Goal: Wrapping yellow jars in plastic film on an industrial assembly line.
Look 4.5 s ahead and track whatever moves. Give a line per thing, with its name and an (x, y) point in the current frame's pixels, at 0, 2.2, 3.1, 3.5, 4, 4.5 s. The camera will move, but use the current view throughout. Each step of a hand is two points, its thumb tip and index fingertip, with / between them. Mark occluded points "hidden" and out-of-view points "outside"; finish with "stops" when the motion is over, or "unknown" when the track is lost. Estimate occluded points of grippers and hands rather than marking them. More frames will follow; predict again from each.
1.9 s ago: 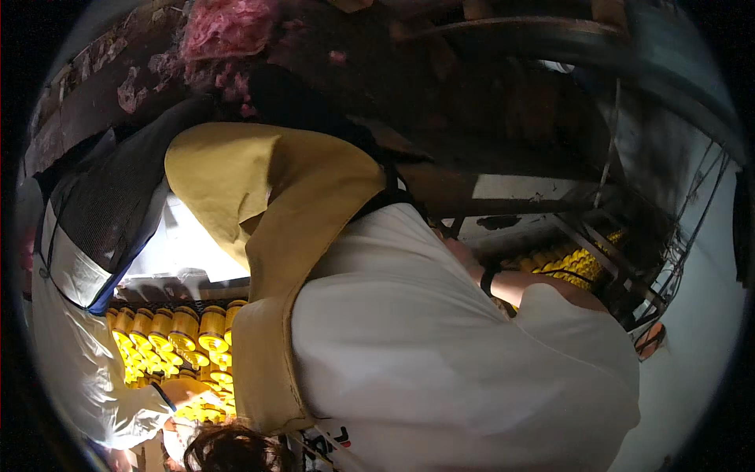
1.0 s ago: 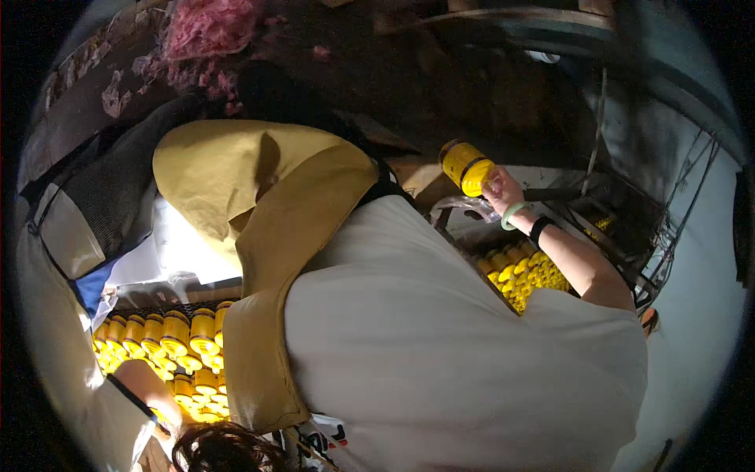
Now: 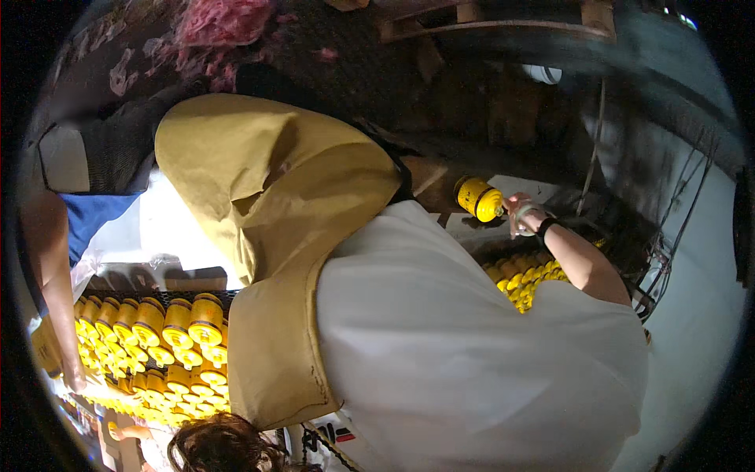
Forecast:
yellow jar with patterned label: hidden (223, 223) (236, 226) (225, 225) (207, 198) (222, 215)
crumpled clear and pink plastic film: (519, 215) (257, 161) (239, 213) (236, 225) (219, 162) (209, 102)
left hand: (252, 269)/(248, 273) (176, 249)/(187, 235) (197, 239)/(205, 231) (193, 242)/(201, 235) (178, 267)/(184, 247) (197, 263)/(208, 253)
right hand: (497, 206)/(504, 206) (225, 180)/(217, 176) (218, 228)/(205, 230) (210, 232)/(209, 231) (241, 157)/(225, 163) (189, 88)/(179, 97)

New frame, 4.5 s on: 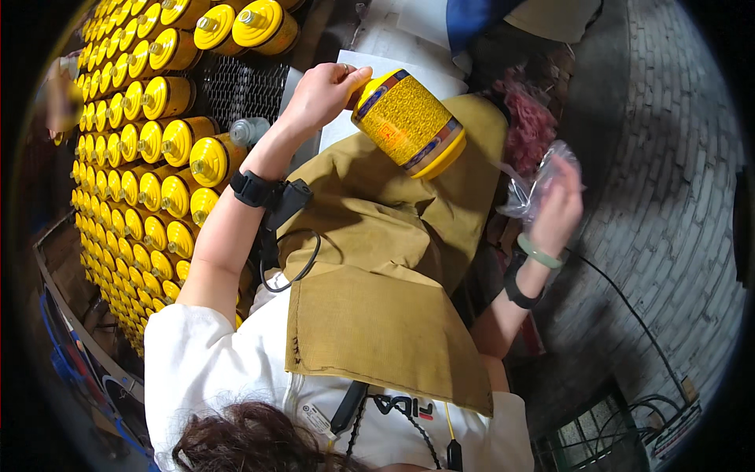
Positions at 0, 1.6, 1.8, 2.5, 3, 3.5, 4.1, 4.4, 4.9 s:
yellow jar with patterned label: (407, 124) (237, 81) stops
yellow jar with patterned label: (217, 159) (217, 159) (217, 159) (217, 159) (217, 159) (217, 159) (218, 164) (217, 170) (351, 204)
crumpled clear and pink plastic film: (537, 183) (452, 142) (451, 146) (436, 159) (430, 164) (425, 165) (442, 182) (438, 184) (418, 198)
left hand: (366, 71)/(363, 83) (239, 133)/(238, 123) (234, 125)/(231, 119) (235, 119)/(225, 116) (232, 118)/(223, 117) (230, 127)/(219, 121) (203, 161)/(196, 161) (190, 171)/(191, 166) (298, 128)/(317, 122)
right hand: (559, 180)/(553, 160) (464, 163)/(451, 139) (463, 166)/(451, 143) (454, 172)/(442, 151) (445, 178)/(433, 158) (442, 179)/(429, 160) (435, 169)/(432, 162) (427, 170)/(428, 165) (382, 201)/(404, 162)

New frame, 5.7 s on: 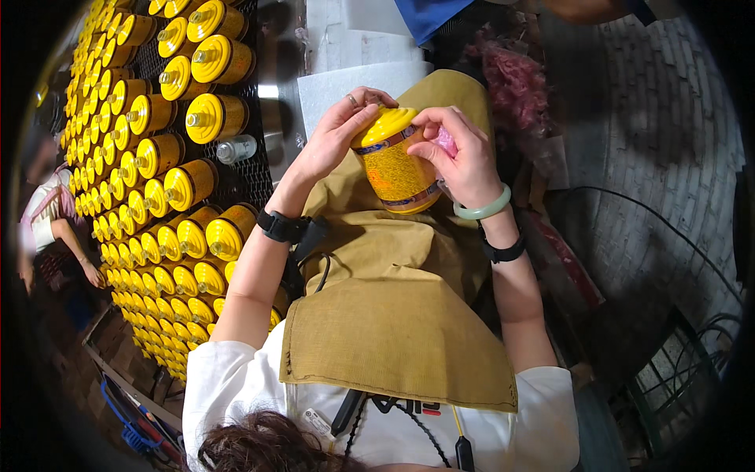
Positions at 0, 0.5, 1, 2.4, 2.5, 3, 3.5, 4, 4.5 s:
yellow jar with patterned label: (396, 159) (401, 150) (399, 110) (178, 135) stops
yellow jar with patterned label: (189, 184) (189, 184) (189, 184) (189, 184) (185, 187) (188, 183) (186, 194) (387, 192) (387, 201)
crumpled clear and pink plastic film: (445, 143) (442, 156) hidden (446, 162) (445, 162) (440, 159) (457, 174) (436, 169) (437, 191)
left hand: (374, 105)/(390, 107) (373, 102)/(385, 98) (323, 78)/(342, 70) (173, 168)/(163, 168) (176, 186)/(166, 188) (169, 181)/(164, 188) (139, 206)/(151, 193) (356, 127)/(376, 132) (364, 143)/(379, 145)
right hand: (414, 145)/(425, 136) (427, 143)/(433, 145) (411, 165)/(410, 148) (450, 147)/(446, 123) (450, 148)/(444, 121) (448, 152)/(432, 132) (466, 159)/(451, 143) (410, 172)/(417, 151) (412, 180)/(414, 171)

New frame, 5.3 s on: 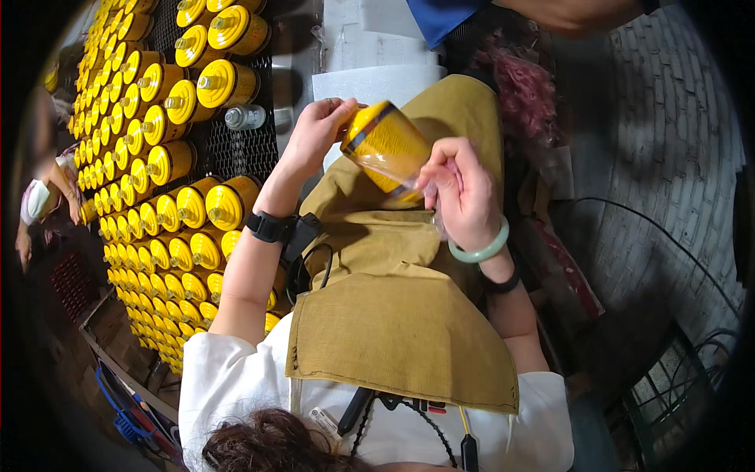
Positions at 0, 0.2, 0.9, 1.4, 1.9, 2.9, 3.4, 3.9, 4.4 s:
yellow jar with patterned label: (388, 151) (382, 117) (307, 137) (212, 145) stops
yellow jar with patterned label: (231, 202) (231, 202) (231, 202) (231, 202) (230, 202) (375, 174) (377, 176) (387, 169) (377, 175)
crumpled clear and pink plastic film: (439, 186) (411, 178) (493, 156) (459, 147) (449, 144) (426, 172) (422, 178) (431, 168) (421, 173)
left hand: (353, 100)/(363, 111) (327, 97)/(344, 100) (252, 126)/(263, 120) (196, 144)/(192, 148) (221, 211)/(214, 215) (349, 131)/(369, 125) (351, 129)/(368, 125) (358, 123)/(369, 122) (347, 127)/(367, 126)
right hand: (430, 162)/(430, 164) (433, 189)/(423, 182) (486, 149)/(515, 114) (469, 147)/(458, 117) (459, 142)/(447, 116) (400, 165)/(404, 143) (414, 153)/(415, 150) (442, 129)/(435, 129) (409, 166)/(403, 158)

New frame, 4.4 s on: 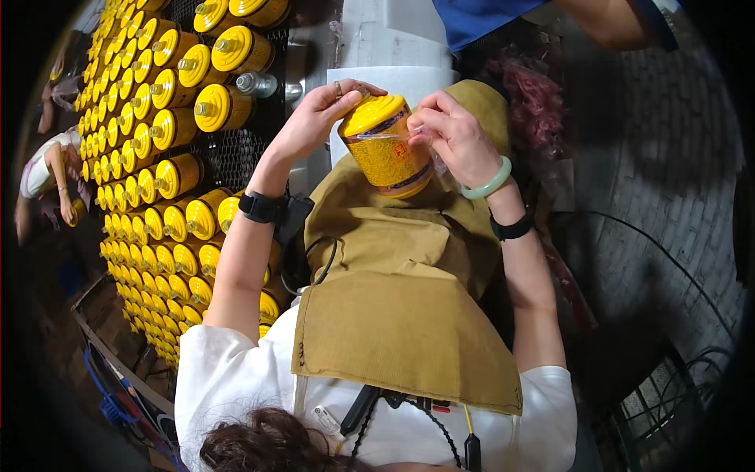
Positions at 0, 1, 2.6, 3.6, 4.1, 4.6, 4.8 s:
yellow jar with patterned label: (387, 145) (382, 161) (351, 144) (240, 147) stops
yellow jar with patterned label: (235, 212) (235, 212) (235, 212) (244, 213) (270, 198) (387, 199) (401, 202)
crumpled clear and pink plastic film: (432, 144) (455, 202) (543, 144) (490, 167) (526, 156) (448, 193) (437, 179)
left hand: (361, 93)/(380, 96) (349, 109)/(361, 111) (295, 133)/(307, 122) (234, 225)/(222, 226) (224, 203)/(224, 192) (349, 131)/(362, 129) (361, 135)/(375, 131)
right hand: (420, 136)/(415, 126) (438, 187)/(445, 185) (577, 130)/(563, 110) (498, 139)/(484, 125) (523, 155)/(531, 139) (417, 188)/(426, 167) (407, 178)/(413, 155)

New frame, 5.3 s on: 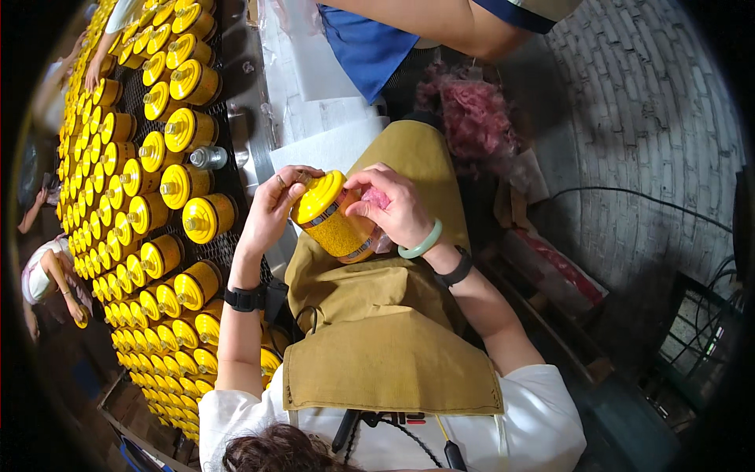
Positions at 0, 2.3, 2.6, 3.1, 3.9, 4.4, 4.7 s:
yellow jar with patterned label: (336, 216) (321, 208) (324, 197) (292, 196) (225, 266) stops
yellow jar with patterned label: (197, 284) (197, 284) (197, 284) (197, 284) (197, 284) (188, 283) (204, 248)
crumpled clear and pink plastic film: (375, 201) (410, 210) (433, 216) (442, 206) (417, 198) (412, 214) (403, 225)
left hand: (304, 184)/(315, 181) (267, 194)/(279, 193) (272, 191)/(286, 195) (248, 212)/(264, 214) (203, 277)/(198, 279) (167, 294)/(165, 292) (160, 267)/(164, 257)
right hand: (349, 210)/(351, 188) (417, 198)/(397, 195) (425, 198)/(434, 203) (446, 206)/(434, 204) (407, 184)/(402, 172) (409, 194)/(397, 186) (381, 211)/(381, 203)

